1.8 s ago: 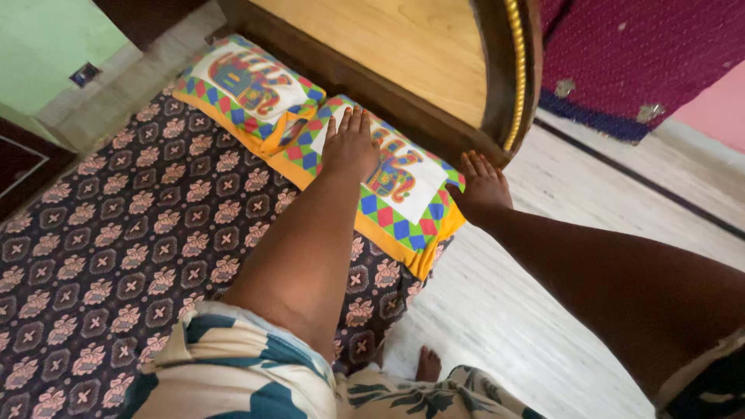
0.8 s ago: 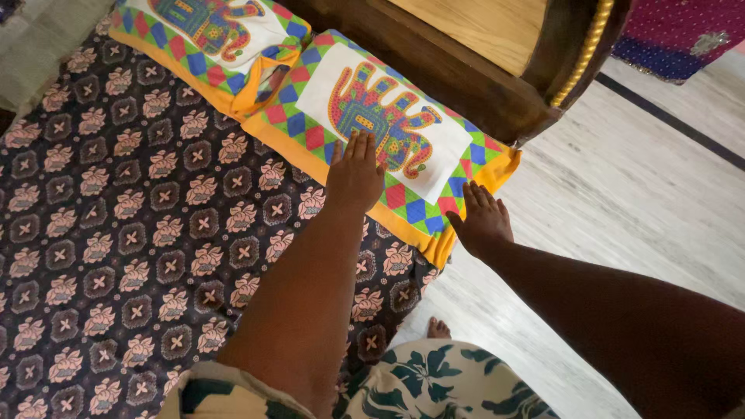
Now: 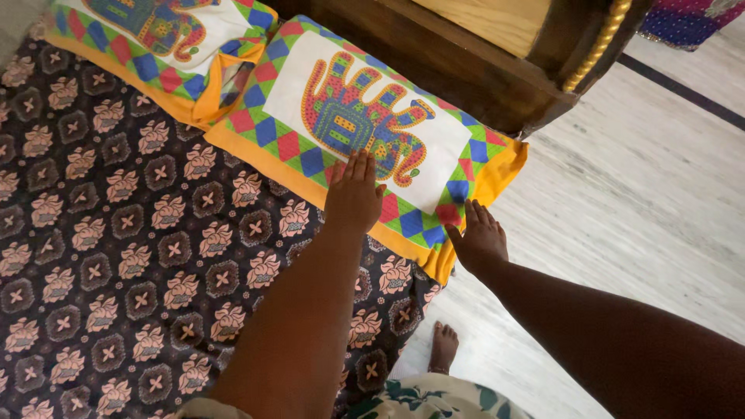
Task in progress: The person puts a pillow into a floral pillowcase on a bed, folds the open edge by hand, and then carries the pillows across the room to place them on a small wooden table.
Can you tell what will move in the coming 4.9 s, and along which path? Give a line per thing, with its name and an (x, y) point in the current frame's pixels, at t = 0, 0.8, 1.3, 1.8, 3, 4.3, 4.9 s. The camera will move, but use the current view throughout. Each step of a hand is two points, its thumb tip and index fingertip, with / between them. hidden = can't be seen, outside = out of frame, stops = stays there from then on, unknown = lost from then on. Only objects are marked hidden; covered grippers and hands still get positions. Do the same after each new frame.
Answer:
elephant-print pillowcase with yellow border: (363, 137) (364, 135) (358, 129) (335, 140) (414, 222) (393, 207) (389, 207)
left hand: (383, 183)/(370, 152) (388, 203)/(389, 166) (399, 214)/(387, 176) (430, 257)/(368, 190) (317, 195)/(288, 160) (286, 148)/(255, 119) (280, 144)/(247, 107)
right hand: (447, 227)/(471, 201) (438, 197)/(445, 204) (454, 184)/(443, 196) (417, 174)/(419, 187) (356, 87)/(378, 106) (412, 137)/(381, 114) (434, 131)/(415, 89)

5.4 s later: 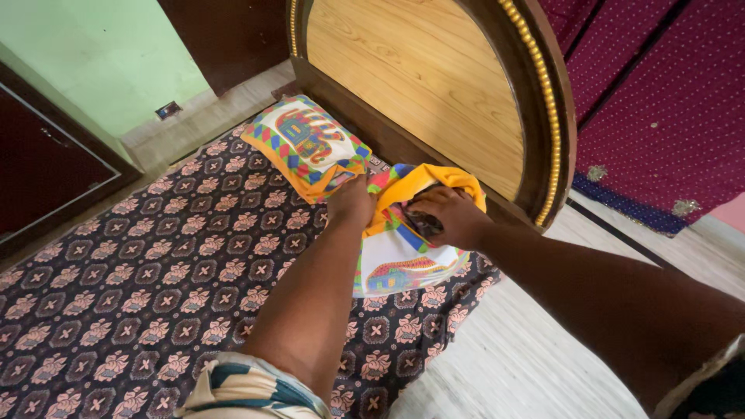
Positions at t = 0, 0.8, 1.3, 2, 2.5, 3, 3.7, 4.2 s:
elephant-print pillowcase with yellow border: (413, 247) (407, 247) (413, 249) (414, 254) (408, 262) (411, 259) (413, 257) (417, 264)
grey floral pillow: (424, 223) (419, 216) (421, 218) (401, 213) (394, 225) (394, 224) (387, 226) (407, 223)
left hand: (375, 195)/(363, 182) (358, 182)/(354, 194) (361, 182)/(354, 186) (376, 199)/(377, 195) (375, 241)/(354, 223) (348, 273)/(353, 227) (339, 280)/(340, 261) (409, 245)/(398, 194)
right hand: (432, 246)/(409, 211) (432, 237)/(414, 202) (422, 233)/(412, 199) (422, 230)/(411, 194) (430, 233)/(422, 204) (433, 216)/(437, 197) (423, 213)/(435, 195) (421, 211)/(429, 193)

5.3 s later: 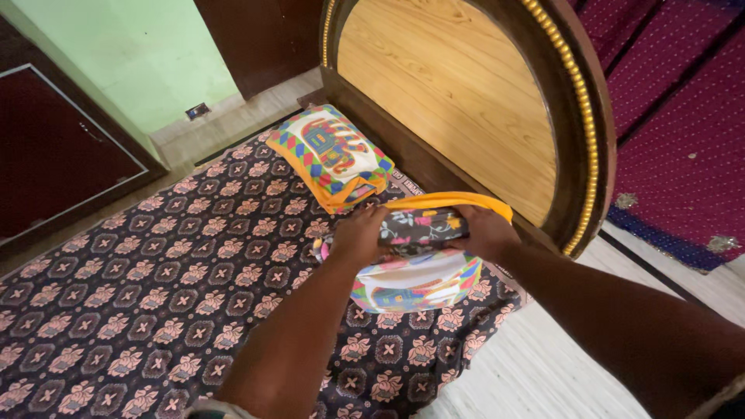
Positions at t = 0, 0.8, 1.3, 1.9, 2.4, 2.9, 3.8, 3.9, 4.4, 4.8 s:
elephant-print pillowcase with yellow border: (417, 274) (397, 282) (394, 285) (405, 279) (415, 291) (418, 298) (422, 325) (425, 322) stops
grey floral pillow: (417, 230) (396, 248) (392, 246) (408, 240) (400, 262) (394, 267) (411, 293) (414, 289) (413, 283) (408, 279)
left hand: (389, 253)/(386, 214) (345, 262)/(344, 228) (346, 259)/(341, 223) (385, 248)/(374, 218) (391, 277)/(373, 231) (363, 288)/(341, 256) (354, 323)/(343, 309) (354, 318)/(345, 304) (366, 308)/(355, 280) (329, 263)/(342, 262)
right hand: (448, 247)/(456, 208) (438, 266)/(451, 226) (428, 246)/(430, 221) (389, 260)/(379, 213) (403, 266)/(403, 241) (410, 268)/(405, 239) (420, 273)/(416, 263) (423, 264)/(418, 255) (423, 263)/(419, 251) (421, 260)/(424, 252)

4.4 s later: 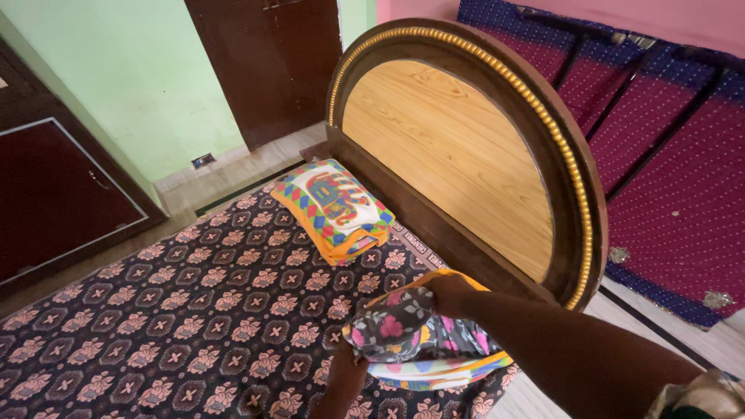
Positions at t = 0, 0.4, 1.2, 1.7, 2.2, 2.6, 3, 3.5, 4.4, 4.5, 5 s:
elephant-print pillowcase with yellow border: (428, 368) (430, 366) (434, 371) (434, 366) (435, 346) (452, 347) (453, 343) (452, 335) (451, 334) (451, 333) (456, 332)
grey floral pillow: (417, 331) (411, 326) (422, 338) (420, 332) (426, 313) (424, 301) (424, 291) (414, 286) stops
left hand: (369, 357)/(358, 327) (333, 309)/(345, 309) (366, 321)/(376, 321) (371, 309)/(380, 317) (426, 306)/(413, 264) (409, 275)/(406, 263) (411, 265)/(411, 242) (464, 302)/(463, 260) (448, 270)/(447, 265) (448, 266)/(448, 262) (482, 294)/(486, 267)
right hand: (426, 309)/(421, 298) (424, 307)/(426, 298) (430, 312)/(433, 308) (434, 309)/(431, 300) (429, 285)/(425, 281) (457, 292)/(448, 262) (475, 287)/(473, 265) (482, 266)/(480, 264) (492, 269)/(489, 273) stops

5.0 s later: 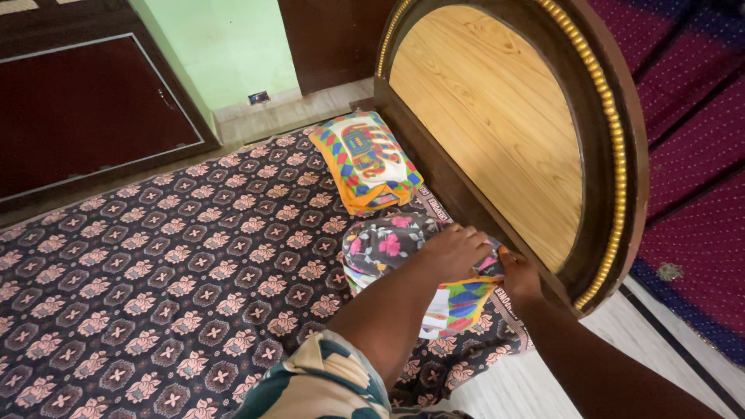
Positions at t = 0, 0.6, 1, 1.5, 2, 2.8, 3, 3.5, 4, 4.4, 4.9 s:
elephant-print pillowcase with yellow border: (448, 306) (438, 307) (436, 306) (427, 309) (425, 308) (420, 305) (422, 308) (423, 306) (414, 309) (393, 294) (410, 267)
grey floral pillow: (413, 250) (415, 249) (413, 247) (429, 259) (426, 252) (426, 248) (420, 246) (403, 251) (392, 255) (400, 218) (407, 175)
left hand: (476, 274)/(487, 248) (472, 250)/(474, 246) (463, 254)/(468, 244) (425, 193)/(416, 188) (412, 183)/(406, 176) (388, 262)/(401, 208) (406, 266)/(412, 207) (427, 261)/(435, 239) (408, 245)/(408, 242) (406, 184)/(399, 165) (409, 125)/(395, 101)
right hand: (505, 252)/(494, 256) (501, 255)/(490, 265) (491, 257)/(488, 259) (498, 257)/(490, 266) (495, 254)/(489, 259) (498, 252)/(486, 252) (490, 259)/(486, 247) (474, 256)/(471, 246) (472, 266)/(476, 250) (467, 261)/(480, 255) (489, 240)/(493, 229)

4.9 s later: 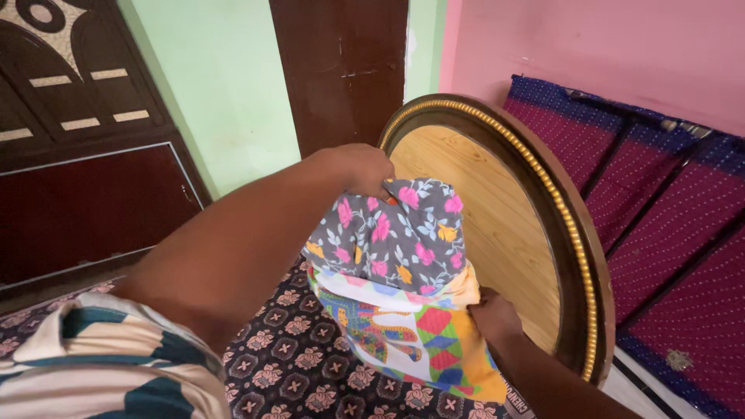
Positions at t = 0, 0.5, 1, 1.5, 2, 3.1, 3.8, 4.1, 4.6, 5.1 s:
elephant-print pillowcase with yellow border: (402, 332) (394, 331) (404, 329) (408, 309) (390, 302) (377, 296) (378, 296) (374, 304) (382, 299) (383, 296)
grey floral pillow: (390, 244) (394, 247) (382, 235) (383, 214) (396, 199) (393, 211) (387, 204) (378, 203) (384, 199) (397, 196)
left hand: (389, 207)/(380, 190) (408, 207)/(410, 192) (388, 187)/(381, 169) (311, 208)/(312, 198) (341, 159)/(342, 161) (344, 156)/(339, 149) (347, 219)/(324, 186) (322, 247)/(308, 214) (335, 243)/(320, 238) (337, 303)/(325, 306)
right hand: (470, 304)/(474, 294) (417, 229)/(445, 169) (406, 189)/(409, 185) (430, 163)/(431, 158) (455, 166)/(466, 168) (368, 177)/(372, 148) (362, 170)/(362, 141) (357, 168)/(363, 142) (370, 163)/(370, 135) (377, 148)/(381, 116)

